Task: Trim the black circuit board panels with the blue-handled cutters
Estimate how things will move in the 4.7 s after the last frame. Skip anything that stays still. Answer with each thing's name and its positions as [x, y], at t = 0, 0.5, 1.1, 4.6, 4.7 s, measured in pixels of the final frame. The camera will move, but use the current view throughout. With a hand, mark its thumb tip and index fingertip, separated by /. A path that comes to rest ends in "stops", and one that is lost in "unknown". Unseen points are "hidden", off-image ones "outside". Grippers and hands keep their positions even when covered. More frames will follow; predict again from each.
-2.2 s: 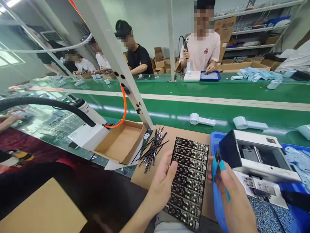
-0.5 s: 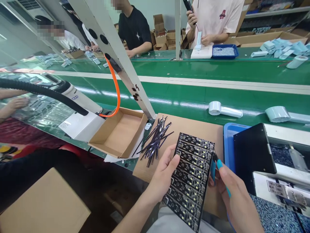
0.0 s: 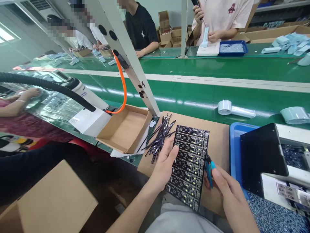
blue-handled cutters: [210, 167] [207, 175] [199, 177] hidden hidden
black circuit board panel: [188, 167] [185, 170] [179, 151] [201, 144] [202, 144]
left hand: [181, 145]/[182, 138] [180, 142]/[181, 136] [172, 134]/[170, 129] [207, 153]/[205, 143] [211, 157]/[209, 147]
right hand: [212, 169]/[204, 179] [209, 172]/[203, 194] [200, 180]/[198, 195] unknown

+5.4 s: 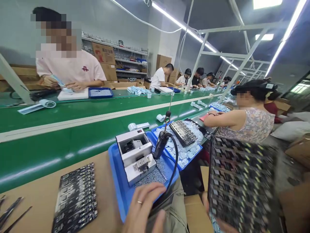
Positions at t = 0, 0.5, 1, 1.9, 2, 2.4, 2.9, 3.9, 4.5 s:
blue-handled cutters: hidden hidden [92, 222] [87, 221] [89, 221] [78, 228] outside outside outside
left hand: [162, 206]/[166, 188] outside/[69, 215] outside outside outside outside outside outside/[25, 231] outside

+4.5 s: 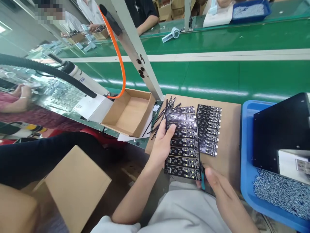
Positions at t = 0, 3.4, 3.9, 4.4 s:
blue-handled cutters: [202, 176] hidden [254, 185] [235, 166]
black circuit board panel: [182, 142] [212, 125] stops
black circuit board panel: hidden outside [224, 216] [212, 178]
left hand: [178, 122]/[175, 117] outside/[286, 224] [200, 166]/[200, 153] [196, 156]/[196, 151]

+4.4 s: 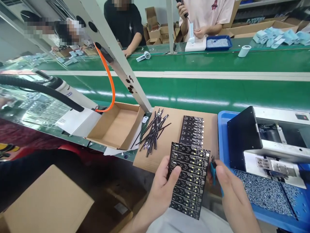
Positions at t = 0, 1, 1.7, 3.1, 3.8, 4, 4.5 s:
blue-handled cutters: [214, 170] [212, 175] [208, 186] [204, 189] [198, 192] [198, 192] [195, 194]
black circuit board panel: [187, 180] [189, 181] [187, 187] [184, 175] [180, 164] [180, 163] [177, 157]
left hand: [180, 164]/[182, 159] [183, 162]/[186, 157] [188, 157]/[190, 154] [184, 153]/[185, 148] [179, 145]/[178, 139] [179, 144]/[179, 138] [174, 139]/[174, 133]
right hand: [215, 164]/[207, 161] [213, 166]/[207, 182] [209, 172]/[200, 199] [202, 177]/[202, 208] [200, 179]/[198, 206] [198, 181]/[200, 212] [193, 184]/[197, 212]

